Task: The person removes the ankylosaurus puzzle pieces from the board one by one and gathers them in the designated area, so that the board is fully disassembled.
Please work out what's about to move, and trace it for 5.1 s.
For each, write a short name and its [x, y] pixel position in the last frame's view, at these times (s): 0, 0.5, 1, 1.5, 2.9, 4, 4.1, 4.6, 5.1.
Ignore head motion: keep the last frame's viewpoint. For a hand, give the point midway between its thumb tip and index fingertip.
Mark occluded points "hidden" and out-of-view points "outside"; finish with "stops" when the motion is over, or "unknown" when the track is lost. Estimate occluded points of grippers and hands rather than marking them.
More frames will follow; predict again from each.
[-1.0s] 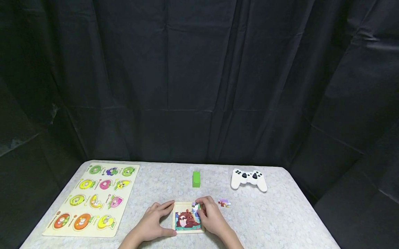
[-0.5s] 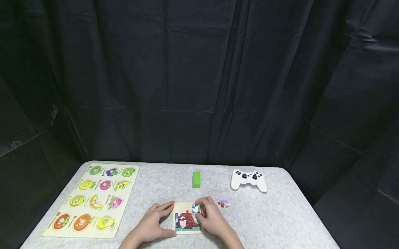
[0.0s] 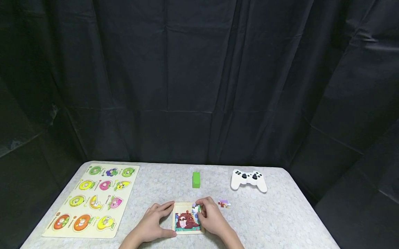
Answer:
white and green corner puzzle piece: [196, 209] [196, 208] [207, 199] [239, 199] [238, 204] stops
right hand: [204, 204] [204, 202] [216, 192] [245, 194] [243, 198] [243, 198] [243, 199] [231, 193] [195, 194]

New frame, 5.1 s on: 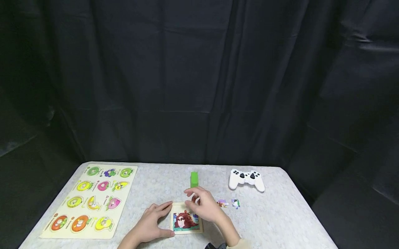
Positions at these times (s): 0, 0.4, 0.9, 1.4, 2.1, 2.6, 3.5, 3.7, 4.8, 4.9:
puzzle piece with dinosaur face: [178, 218] [178, 218] [177, 217] [177, 217] [179, 216] [179, 216] [179, 216] [179, 215] [211, 216] [210, 216]
right hand: [193, 194] [185, 207] [184, 211] [184, 213] [183, 213] [184, 213] [184, 210] [184, 209] [217, 212] [217, 213]

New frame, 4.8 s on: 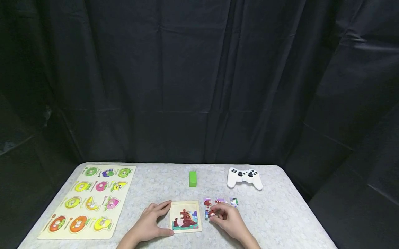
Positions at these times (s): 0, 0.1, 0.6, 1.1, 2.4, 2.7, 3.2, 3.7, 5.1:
right hand: [216, 210] [215, 211] [215, 211] [216, 210] [215, 210] [214, 208] [202, 199] [188, 205] [189, 211]

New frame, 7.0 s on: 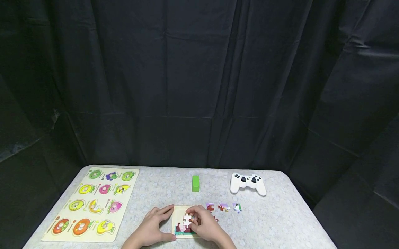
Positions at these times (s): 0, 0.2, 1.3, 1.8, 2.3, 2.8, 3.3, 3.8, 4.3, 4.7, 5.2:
reddish-brown puzzle piece with tabs: [188, 220] [188, 220] [188, 219] [188, 219] [187, 218] [188, 217] [187, 217] [185, 212] [217, 207] [225, 212] [226, 218]
right hand: [196, 215] [196, 215] [195, 213] [195, 213] [194, 212] [195, 213] [194, 212] [194, 208] [225, 203] [234, 210] [233, 214]

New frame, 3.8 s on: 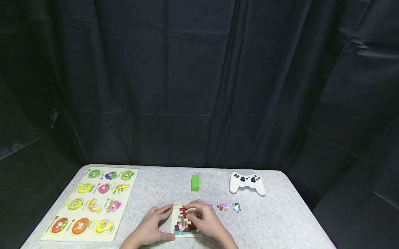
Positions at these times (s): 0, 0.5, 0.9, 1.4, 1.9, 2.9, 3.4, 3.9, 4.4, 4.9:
reddish-brown puzzle piece with tabs: [185, 212] [217, 206] [224, 212] [225, 217] stops
right hand: [193, 207] [224, 203] [233, 210] [232, 214] [233, 214] [227, 204] [201, 208] [198, 215] stops

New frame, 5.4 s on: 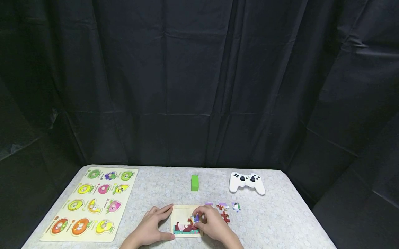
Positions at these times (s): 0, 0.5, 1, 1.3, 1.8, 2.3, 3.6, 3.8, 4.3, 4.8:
blue and brown edge puzzle piece: [195, 219] [194, 218] [194, 218] [195, 216] [207, 207] [240, 210] [240, 219] stops
right hand: [201, 217] [201, 216] [200, 214] [202, 212] [214, 203] [246, 206] [246, 214] [246, 214] [246, 214] [234, 202]

